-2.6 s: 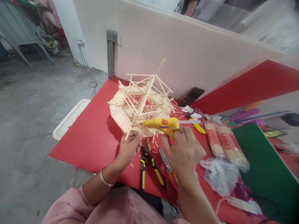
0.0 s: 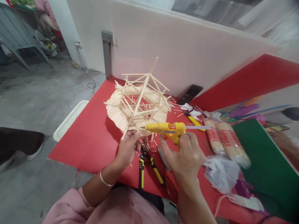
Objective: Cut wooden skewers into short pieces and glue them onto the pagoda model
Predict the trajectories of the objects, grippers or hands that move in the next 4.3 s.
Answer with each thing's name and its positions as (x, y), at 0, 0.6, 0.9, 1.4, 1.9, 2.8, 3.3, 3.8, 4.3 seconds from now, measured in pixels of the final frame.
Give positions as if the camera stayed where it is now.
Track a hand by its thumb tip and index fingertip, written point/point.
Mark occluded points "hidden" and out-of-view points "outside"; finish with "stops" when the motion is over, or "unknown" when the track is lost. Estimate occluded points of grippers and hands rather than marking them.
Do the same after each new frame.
left hand: (140, 131)/(137, 135) (141, 132)/(139, 140) (141, 132)/(139, 141) (140, 133)/(136, 135) stops
right hand: (164, 135)/(173, 137) (163, 137)/(173, 140) (163, 137)/(173, 141) (162, 137)/(172, 139) (163, 137)/(172, 141) (162, 138)/(172, 141) (163, 138)/(172, 141) (163, 138)/(172, 142) (165, 140)/(175, 143)

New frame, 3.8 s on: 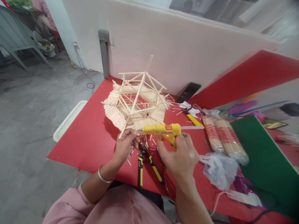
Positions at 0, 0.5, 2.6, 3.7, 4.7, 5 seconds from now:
yellow hot glue gun: (164, 129) (167, 131) (181, 147) stops
wooden skewer: hidden hidden hidden (149, 175) (135, 140) (136, 140)
left hand: (138, 131)/(135, 136) (138, 130)/(135, 135) (156, 148)/(153, 150) (155, 185)/(154, 176) (137, 140)/(137, 141) (138, 139)/(138, 140)

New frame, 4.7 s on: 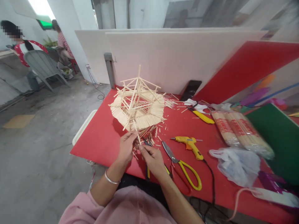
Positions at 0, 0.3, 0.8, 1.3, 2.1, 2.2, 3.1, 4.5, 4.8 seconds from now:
black and yellow cutting pliers: (148, 168) (148, 168) (148, 168) (148, 168) (148, 168) (148, 168) (166, 161) (167, 169) (168, 171)
wooden skewer: (137, 133) (138, 133) (139, 132) (139, 132) (139, 132) (139, 137) (142, 151) (159, 149) (159, 150)
left hand: (139, 132)/(140, 134) (140, 131)/(140, 133) (140, 130)/(141, 132) (141, 130)/(142, 132) (141, 131)/(141, 133) (139, 133)/(140, 136) (148, 148)/(145, 151) (157, 153)/(158, 156) (156, 153)/(153, 160)
right hand: (139, 146)/(142, 156) (140, 144)/(141, 154) (142, 143)/(142, 153) (142, 143)/(139, 151) (143, 144)/(139, 153) (149, 151)/(145, 154) (165, 167)/(164, 155) (166, 185)/(163, 156) (168, 187)/(163, 158)

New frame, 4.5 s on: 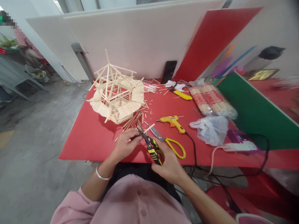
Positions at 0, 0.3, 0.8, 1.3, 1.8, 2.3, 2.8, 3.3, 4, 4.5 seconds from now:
black and yellow cutting pliers: (152, 148) (153, 149) (153, 149) (152, 144) (142, 140) (137, 141) stops
scissors with red and yellow handles: (165, 141) (165, 141) (165, 141) (165, 141) (165, 141) (162, 140) (163, 141) (148, 143) (148, 143) (150, 144)
short wooden skewer piece: hidden hidden hidden hidden (127, 128) (130, 131) (129, 131) (131, 136) (131, 138) (133, 139)
left hand: (141, 136)/(143, 139) (140, 136)/(139, 144) (139, 133)/(139, 140) (140, 130)/(137, 117) (127, 129)/(127, 128) (132, 131)/(133, 132) (130, 131)/(131, 131) (133, 136)/(137, 136) (132, 140)/(136, 144) (133, 141)/(137, 145)
right hand: (155, 163)/(149, 138) (157, 164)/(149, 140) (154, 166)/(147, 143) (164, 162)/(146, 151) (142, 149)/(148, 135) (174, 151)/(169, 140) (170, 151)/(168, 138) (148, 150)/(147, 137) (145, 154)/(146, 139) (147, 156)/(147, 140)

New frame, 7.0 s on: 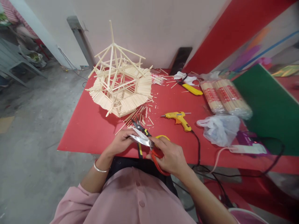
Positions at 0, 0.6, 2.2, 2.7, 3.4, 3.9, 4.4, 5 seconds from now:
yellow hot glue gun: (178, 118) (178, 118) hidden (157, 97) (133, 95) (132, 95) (132, 98) (136, 101)
scissors with red and yellow handles: (152, 146) (151, 146) (160, 136) stops
short wooden skewer piece: (133, 136) (132, 132) (127, 129) (122, 113) (119, 110) stops
left hand: (137, 137)/(139, 140) (135, 135)/(137, 137) (125, 130)/(123, 129) (121, 115)/(120, 118) (120, 111)/(120, 114) stops

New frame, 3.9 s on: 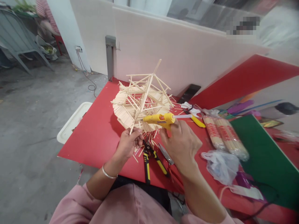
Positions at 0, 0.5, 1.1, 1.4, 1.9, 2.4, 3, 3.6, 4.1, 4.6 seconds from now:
yellow hot glue gun: (162, 120) (163, 123) (169, 128) (176, 133) (181, 137) (181, 140) (181, 140) stops
right hand: (166, 127)/(169, 121) (167, 130)/(171, 125) (169, 134)/(176, 131) (172, 138)/(182, 138) (173, 142)/(182, 141) (173, 144)/(182, 143) (174, 145)/(181, 145) (173, 146)/(180, 147) (172, 146)/(180, 149) (172, 147)/(180, 150)

